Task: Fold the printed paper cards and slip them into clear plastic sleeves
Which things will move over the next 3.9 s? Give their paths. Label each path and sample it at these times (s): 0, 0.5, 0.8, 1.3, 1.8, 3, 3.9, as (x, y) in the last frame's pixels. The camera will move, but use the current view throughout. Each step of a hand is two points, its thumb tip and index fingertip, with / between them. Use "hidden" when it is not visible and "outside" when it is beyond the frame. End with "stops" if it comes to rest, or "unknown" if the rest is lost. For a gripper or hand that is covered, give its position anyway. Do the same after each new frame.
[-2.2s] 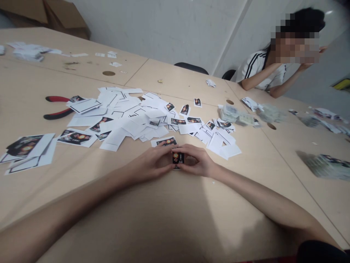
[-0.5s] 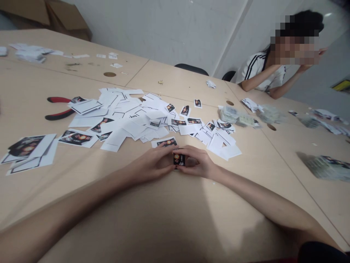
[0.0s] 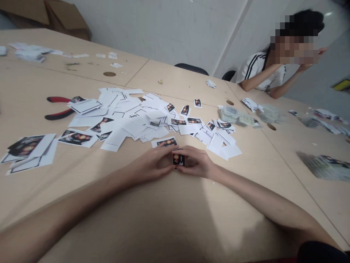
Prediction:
folded dark printed card: (178, 159) (179, 159) (179, 159) (179, 159) (179, 158) (180, 156) (182, 153)
left hand: (175, 166)/(184, 150) (175, 165)/(184, 151) (175, 166)/(184, 151) (176, 166)/(184, 149) (177, 166)/(184, 151) (179, 166)/(184, 153) (179, 172)/(179, 147)
right hand: (179, 169)/(173, 154) (180, 168)/(173, 154) (180, 168)/(174, 154) (180, 168)/(174, 154) (181, 165)/(176, 153) (182, 162)/(176, 153) (183, 159)/(179, 146)

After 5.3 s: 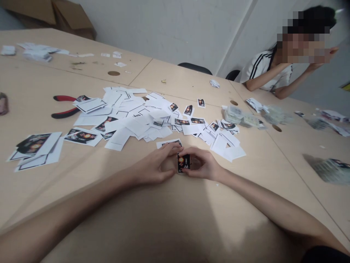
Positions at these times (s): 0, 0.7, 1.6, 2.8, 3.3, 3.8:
left hand: (173, 170)/(185, 150) (180, 169)/(186, 152) stops

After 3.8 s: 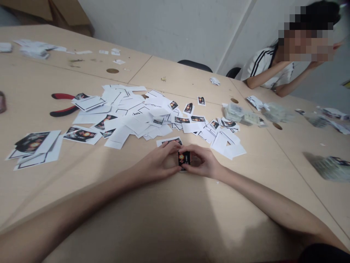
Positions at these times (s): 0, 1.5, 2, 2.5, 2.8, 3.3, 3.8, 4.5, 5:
right hand: (185, 166)/(180, 154) (183, 157)/(178, 151) (184, 157)/(178, 150) (183, 157)/(178, 148) (182, 157)/(178, 149) (182, 158)/(181, 150) (185, 152)/(181, 152) (184, 152)/(180, 147) (184, 152)/(181, 147)

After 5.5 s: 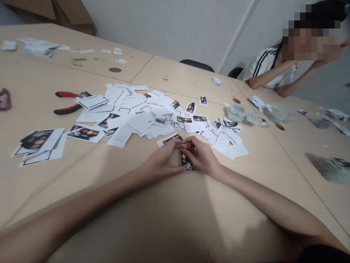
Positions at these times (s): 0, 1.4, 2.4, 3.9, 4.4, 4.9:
left hand: (185, 168)/(186, 145) (186, 167)/(188, 156) (186, 168)/(188, 151) (181, 180)/(189, 175) (180, 182)/(190, 177) (184, 181)/(196, 169)

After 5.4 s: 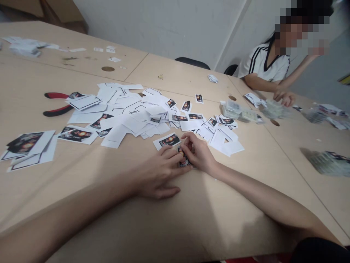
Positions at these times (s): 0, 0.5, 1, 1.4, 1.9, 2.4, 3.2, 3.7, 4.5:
left hand: (179, 192)/(192, 172) (177, 189)/(191, 172) (177, 191)/(192, 174) (178, 191)/(191, 173) (178, 195)/(191, 173) (178, 194)/(192, 173) (185, 196)/(195, 167) (175, 192)/(191, 173) (176, 186)/(191, 172)

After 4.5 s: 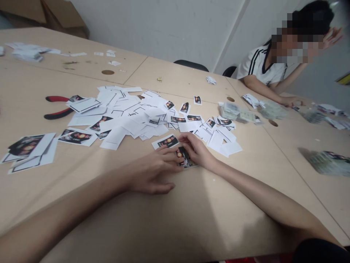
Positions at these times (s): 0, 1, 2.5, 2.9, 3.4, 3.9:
folded dark printed card: (183, 157) (184, 158) (183, 154) (181, 155) (178, 150) (177, 149)
clear plastic sleeve: hidden hidden (175, 150) (171, 155) (168, 152) (167, 152)
flat white-bordered printed card: (166, 142) (166, 142) (143, 144) stops
left hand: (174, 187)/(189, 173) (173, 172)/(184, 166) (178, 177)/(188, 167) (174, 165)/(177, 148) (172, 161)/(172, 148) (173, 161)/(171, 147)
right hand: (185, 143)/(180, 141) (185, 143)/(179, 143) (186, 145)/(182, 137) (182, 146)/(180, 139) (181, 155)/(176, 142) (180, 158)/(176, 141)

